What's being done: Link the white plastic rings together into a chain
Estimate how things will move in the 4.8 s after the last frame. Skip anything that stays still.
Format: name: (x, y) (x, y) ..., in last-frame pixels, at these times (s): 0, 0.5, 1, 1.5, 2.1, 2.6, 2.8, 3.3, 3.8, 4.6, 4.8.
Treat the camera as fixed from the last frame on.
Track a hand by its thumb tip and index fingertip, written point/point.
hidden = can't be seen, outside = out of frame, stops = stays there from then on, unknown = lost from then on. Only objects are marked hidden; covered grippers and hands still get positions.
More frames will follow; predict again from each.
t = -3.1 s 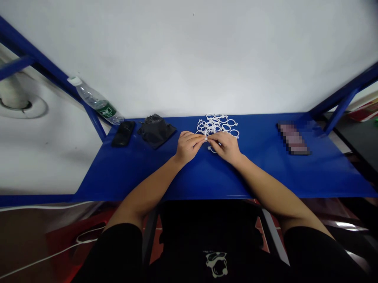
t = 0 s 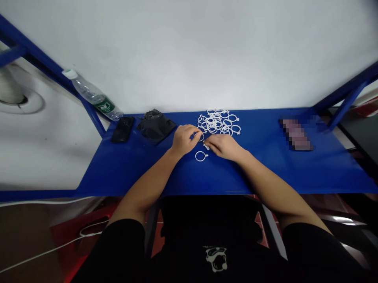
white plastic ring: (206, 146) (199, 154) stops
white plastic ring: (200, 136) (199, 137) (206, 134) (208, 138) (208, 138) (203, 152) (201, 154) (197, 158) stops
white plastic ring: hidden hidden hidden hidden hidden (217, 142) (216, 141) (214, 142) (211, 141) (211, 150) (210, 153)
left hand: (200, 131)/(200, 133) (195, 132)/(195, 135) (207, 137)/(206, 138) (207, 134)/(206, 135) (206, 136)/(204, 137) (209, 152)/(209, 152) (211, 152)/(209, 152) (206, 142)/(207, 142) (207, 139)/(206, 142) (209, 149)/(213, 149) (211, 150)/(213, 150)
right hand: (207, 144)/(204, 147) (204, 145)/(200, 146) (209, 135)/(205, 135) (210, 136)/(204, 136) (209, 137)/(202, 137) (218, 138)/(214, 138) (213, 140)/(214, 139) (214, 143)/(212, 143) (207, 140)/(209, 141) (231, 131)/(225, 130) (229, 135)/(223, 134)

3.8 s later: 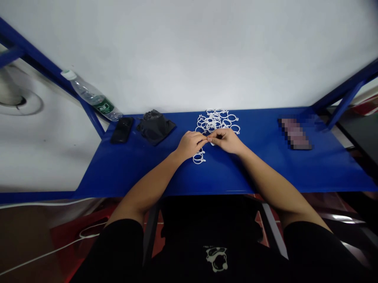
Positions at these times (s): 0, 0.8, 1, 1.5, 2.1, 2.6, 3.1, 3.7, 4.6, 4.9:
white plastic ring: (211, 141) (210, 150) (209, 154) stops
white plastic ring: hidden (223, 134) (222, 134) (216, 138) (211, 140) (212, 142) (217, 154) stops
white plastic ring: (234, 128) (234, 128) (234, 128) (234, 128) (234, 128) (234, 128) (231, 129) (211, 133) (207, 138) (207, 139)
left hand: (207, 139)/(206, 142) (209, 149)/(213, 149) (211, 150)/(213, 150) (208, 138)/(211, 133) (209, 137)/(209, 136) (209, 138)/(208, 138) (210, 150)/(210, 153) (208, 138)/(209, 130) (207, 136)/(207, 135) (207, 136)/(209, 135)
right hand: (207, 140)/(208, 141) (230, 131)/(224, 130) (228, 135)/(222, 134) (221, 134)/(216, 134) (210, 137)/(208, 137) (209, 138)/(209, 141) (235, 132)/(229, 132) (213, 138)/(212, 130) (208, 137)/(207, 136) (208, 137)/(209, 139)

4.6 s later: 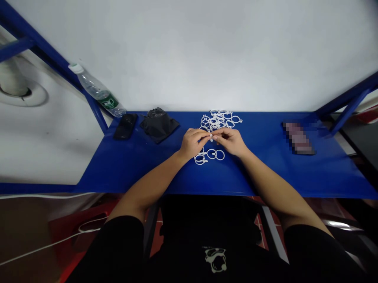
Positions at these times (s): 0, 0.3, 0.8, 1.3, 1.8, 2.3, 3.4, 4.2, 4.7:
white plastic ring: (211, 138) (211, 139) (212, 139) (211, 143) (210, 148) stops
white plastic ring: hidden hidden hidden (227, 127) (218, 128) (212, 135) (217, 163) stops
white plastic ring: (236, 119) (236, 119) (236, 119) (236, 119) (236, 119) (236, 119) (233, 122) (211, 135) (216, 145)
left hand: (211, 136)/(211, 135) (211, 136)/(212, 135) (212, 138)/(213, 138) (217, 150)/(221, 151) (211, 137)/(213, 132) (210, 136)/(211, 136) (216, 149)/(216, 150) (210, 137)/(210, 139) (212, 144)/(214, 146)
right hand: (212, 137)/(211, 136) (212, 137)/(212, 139) (218, 134)/(217, 136) (232, 130)/(225, 125) (222, 128)/(215, 125) (213, 135)/(210, 135) (238, 124)/(235, 123) (212, 136)/(211, 137) (228, 131)/(224, 129)

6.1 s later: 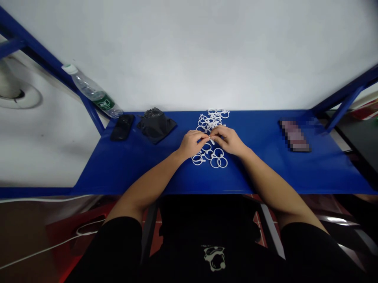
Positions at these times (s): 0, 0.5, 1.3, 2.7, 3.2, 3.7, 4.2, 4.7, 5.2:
white plastic ring: (211, 141) (218, 150) stops
white plastic ring: hidden (223, 128) (211, 140) (209, 137) (209, 138) (209, 140) (218, 141) stops
left hand: (210, 137)/(208, 139) (213, 145)/(216, 145) (210, 138)/(210, 137) (209, 140)/(206, 140) (210, 141)/(208, 137) (210, 139)/(206, 138) (209, 137)/(208, 138) (215, 149)/(214, 148) (208, 137)/(210, 132)
right hand: (211, 137)/(211, 139) (230, 130)/(223, 125) (212, 137)/(212, 137) (212, 139)/(209, 139) (211, 137)/(210, 137) (212, 138)/(209, 140) (218, 129)/(215, 129) (223, 132)/(217, 123) (217, 130)/(215, 122)

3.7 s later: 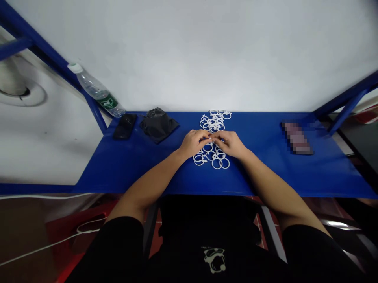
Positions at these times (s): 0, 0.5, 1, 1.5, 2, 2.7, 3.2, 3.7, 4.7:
white plastic ring: (211, 141) (219, 142) stops
white plastic ring: hidden hidden (220, 127) (215, 128) (212, 134) (211, 138) (207, 148) stops
white plastic ring: hidden hidden hidden hidden (195, 127) (195, 127) (196, 130) (211, 130) (217, 146)
left hand: (211, 140)/(207, 139) (211, 138)/(209, 139) (216, 150)/(215, 149) (209, 138)/(212, 133) (209, 137)/(211, 132) (210, 137)/(209, 139) (202, 136)/(200, 127) (208, 135)/(211, 133) (207, 135)/(207, 137)
right hand: (213, 139)/(210, 141) (220, 130)/(216, 130) (225, 133)/(219, 124) (218, 131)/(217, 123) (212, 140)/(210, 130) (213, 137)/(211, 139) (213, 141)/(212, 144) (215, 130)/(212, 127) (217, 131)/(213, 130)

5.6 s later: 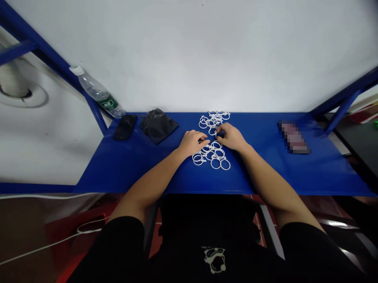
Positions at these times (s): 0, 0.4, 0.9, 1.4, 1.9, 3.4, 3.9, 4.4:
white plastic ring: (213, 131) (212, 137) (215, 135) (212, 137) (210, 140) (205, 150) stops
white plastic ring: hidden (210, 138) (201, 135) hidden hidden (201, 133) (201, 136) (209, 134)
left hand: (209, 140)/(207, 138) (208, 140)/(210, 134) (200, 131)/(202, 130) (208, 136)/(210, 133) (209, 136)/(207, 138) (202, 131)/(200, 130) (198, 132)/(199, 133) (206, 135)/(208, 135)
right hand: (219, 137)/(217, 134) (214, 134)/(209, 133) (215, 131)/(209, 128) (212, 134)/(210, 135) (210, 138)/(208, 139) (213, 144)/(212, 145) (212, 135)/(209, 133) (209, 135)/(208, 137)

